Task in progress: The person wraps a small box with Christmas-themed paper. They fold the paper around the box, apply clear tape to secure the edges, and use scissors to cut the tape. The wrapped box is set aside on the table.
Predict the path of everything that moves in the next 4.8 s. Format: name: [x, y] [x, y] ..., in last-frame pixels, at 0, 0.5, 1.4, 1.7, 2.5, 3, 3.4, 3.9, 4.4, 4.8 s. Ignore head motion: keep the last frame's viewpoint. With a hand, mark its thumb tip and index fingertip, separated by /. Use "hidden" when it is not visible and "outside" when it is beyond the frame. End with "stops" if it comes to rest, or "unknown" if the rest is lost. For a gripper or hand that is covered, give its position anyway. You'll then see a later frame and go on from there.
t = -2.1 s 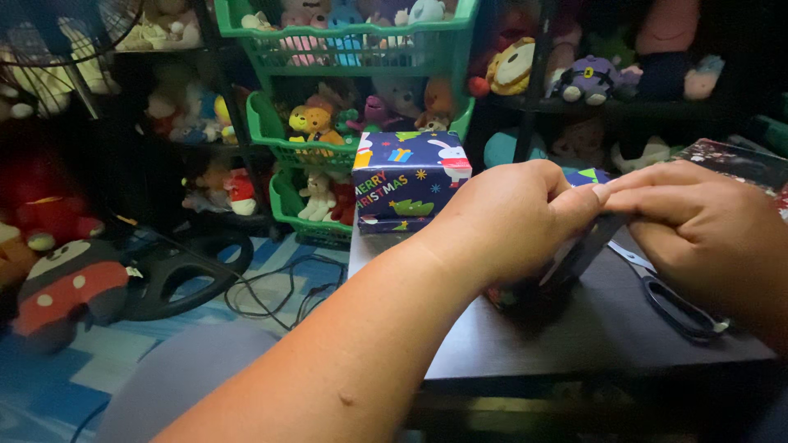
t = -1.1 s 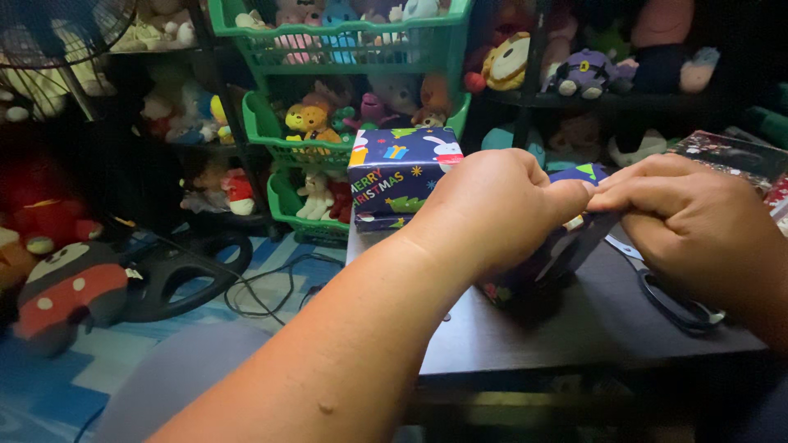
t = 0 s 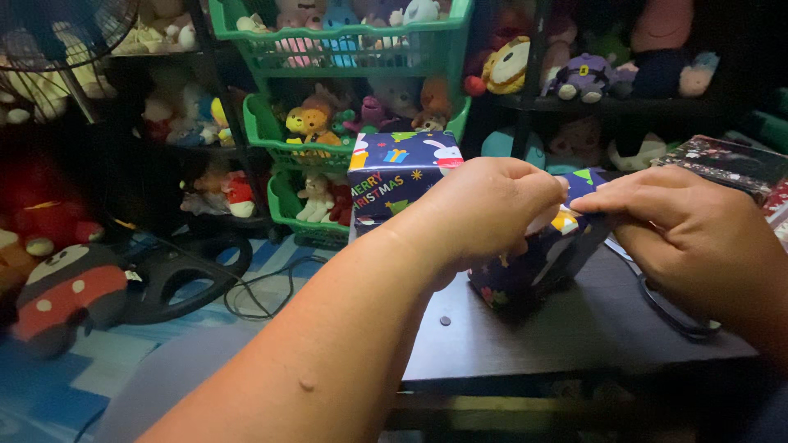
box in partly folded blue Christmas paper: [547, 246] [547, 248] [544, 247] [552, 243] [560, 236] stops
small roll of clear tape: [542, 219] [541, 222] [531, 216] [531, 215] [530, 206] [528, 204] [531, 204] [529, 207] stops
black-handled scissors: [658, 299] [658, 299] [658, 299] [658, 299] [672, 291] [728, 291] [728, 219] [689, 305] [656, 285] [629, 274]
left hand: [571, 183]/[565, 221] [578, 188]/[563, 221] [560, 181]/[545, 216] [562, 180]/[541, 220] [558, 171]/[543, 204] [555, 165]/[523, 209] [559, 166]/[527, 210] [559, 167]/[531, 213] [560, 168]/[554, 207] [559, 172]/[554, 208]
right hand: [609, 222]/[585, 203] [614, 232]/[579, 209] [607, 249]/[562, 213] [618, 237]/[589, 198] [723, 326]/[726, 309] [736, 295]/[732, 290] [761, 267]/[703, 278] [776, 342]/[687, 382] [759, 307]/[661, 376] [749, 270]/[643, 359]

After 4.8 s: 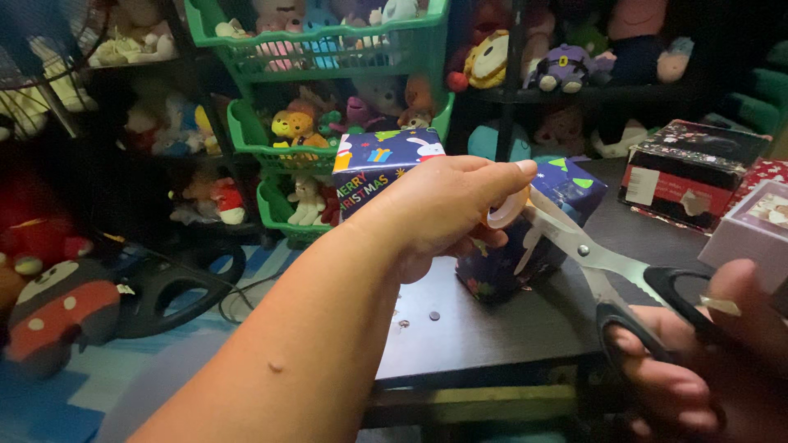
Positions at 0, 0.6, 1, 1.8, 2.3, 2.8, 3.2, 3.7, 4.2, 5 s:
box in partly folded blue Christmas paper: [529, 236] [529, 236] [529, 236] [530, 235] [530, 241] [530, 230] [579, 195] [596, 187] [606, 181] [583, 147]
small roll of clear tape: [506, 207] [491, 199] [479, 192] [477, 193] [476, 193] [443, 161] [418, 185] hidden hidden hidden
black-handled scissors: [603, 265] [675, 209] [646, 281] hidden hidden [660, 290] stops
left hand: [531, 167]/[530, 203] [516, 160]/[483, 207] [487, 144]/[511, 175] [482, 148]/[506, 176] [479, 148]/[507, 174] [440, 114]/[468, 139] [426, 160]/[433, 176] [427, 252]/[427, 230] [421, 255]/[418, 204] [498, 175]/[477, 160]
right hand: [718, 255]/[622, 347] [674, 256]/[652, 271] [666, 287]/[697, 268] [556, 282]/[526, 210] [554, 268]/[538, 217] [558, 237]/[543, 147] [603, 147]/[636, 106] [636, 147]/[692, 83] [644, 147]/[707, 65] [656, 94]/[698, 55]

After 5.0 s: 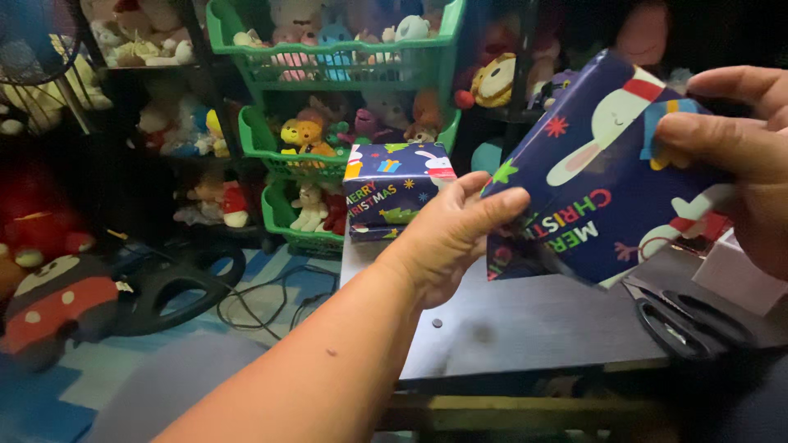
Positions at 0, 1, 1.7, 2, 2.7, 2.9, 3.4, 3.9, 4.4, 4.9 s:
box in partly folded blue Christmas paper: [603, 172] [600, 202] [615, 166] [567, 184] [558, 249] [562, 251] [568, 254] [568, 251] [569, 253] [573, 241]
left hand: [517, 193]/[494, 177] [511, 188]/[525, 199] [406, 123]/[478, 160] [568, 185]/[519, 171] [534, 259]/[481, 170] [538, 262]/[530, 208] [540, 258]/[540, 214] [541, 256]/[552, 206] [542, 250]/[550, 203] [541, 246]/[543, 207]
right hand: [670, 126]/[710, 91] [669, 128]/[655, 118] [709, 139]/[647, 170] [640, 184]/[578, 194] [604, 225]/[606, 208] [607, 225]/[612, 201] [594, 210]/[590, 164] [629, 195]/[616, 174] [636, 173]/[580, 173] [709, 154]/[693, 134]

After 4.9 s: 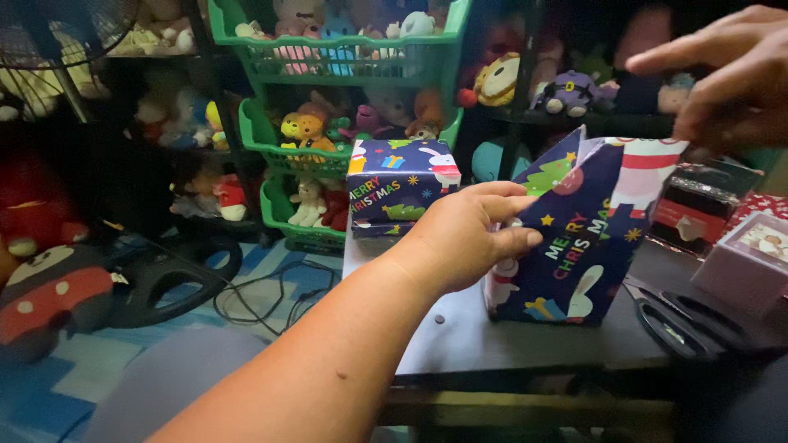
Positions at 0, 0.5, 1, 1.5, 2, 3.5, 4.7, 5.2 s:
box in partly folded blue Christmas paper: [569, 240] [575, 235] [587, 227] [583, 217] [587, 200] [581, 181] [577, 237] [580, 234]
left hand: [536, 244]/[538, 205] [542, 249]/[494, 169] [585, 277]/[504, 191] [592, 281]/[506, 193] [589, 277]/[499, 198] [568, 286]/[567, 200] [535, 278]/[560, 210] [556, 264]/[563, 211]
right hand: [700, 153]/[686, 133] [656, 187]/[650, 159] [641, 172]/[637, 144] [632, 199]/[620, 155] [604, 303]/[577, 226] [557, 274]/[581, 233] [685, 210]/[658, 229] [640, 226]/[643, 147]

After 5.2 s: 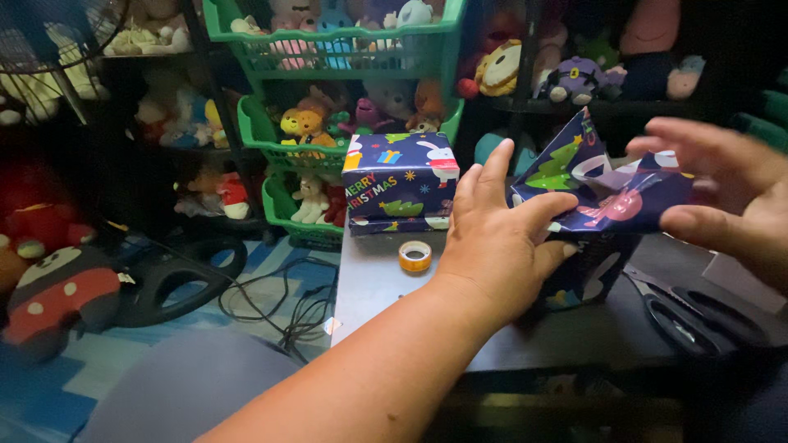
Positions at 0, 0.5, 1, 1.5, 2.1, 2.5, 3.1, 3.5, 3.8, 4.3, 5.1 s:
box in partly folded blue Christmas paper: [589, 228] [589, 234] [596, 229] [604, 221] [608, 233] [613, 236] [610, 243] [612, 248] [608, 256] [616, 258] [599, 230]
left hand: [563, 259]/[571, 203] [570, 252]/[575, 202] [575, 252]/[577, 200] [599, 237]/[579, 202] [623, 224]/[609, 198] [631, 218]/[630, 190] [639, 191]/[630, 170] [643, 189]/[628, 171] [655, 175]/[635, 173] [662, 166]/[645, 167] [621, 254]/[597, 180]
right hand: [652, 218]/[655, 134] [618, 235]/[624, 197] [635, 182]/[628, 151] [650, 174]/[642, 114] [647, 194]/[628, 178] [658, 199]/[626, 192] [655, 197]/[623, 182] [646, 198]/[616, 193] [634, 211]/[615, 200] [648, 200]/[622, 206] [653, 215]/[621, 191]

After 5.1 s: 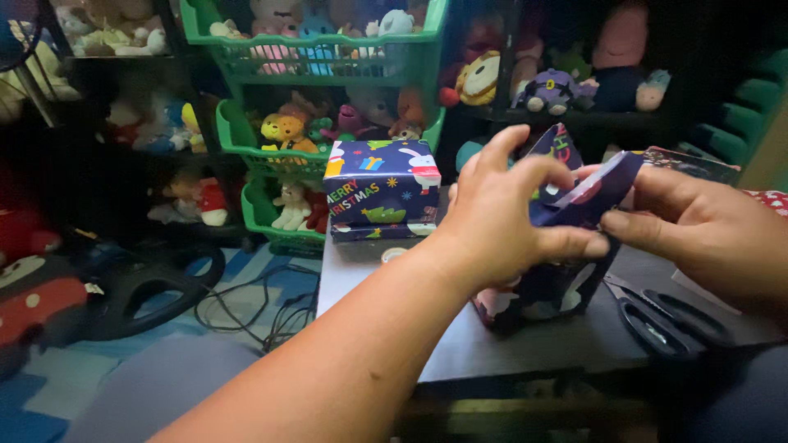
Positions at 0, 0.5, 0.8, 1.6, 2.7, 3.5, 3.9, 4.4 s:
box in partly folded blue Christmas paper: [566, 234] [565, 234] [564, 237] [567, 244] [575, 246] stops
left hand: [585, 256]/[562, 187] [570, 256]/[551, 210] [573, 256]/[557, 215] [564, 220]/[553, 219] [557, 215]/[560, 211] [555, 216]/[561, 209] [558, 217]/[562, 209] [565, 205]/[571, 212]
right hand: [614, 220]/[586, 198] [612, 245]/[604, 214] [625, 219]/[611, 226] [611, 189]/[581, 207] [590, 171]/[574, 184] [602, 156]/[590, 161] [580, 177]/[567, 189] [590, 161]/[568, 185]

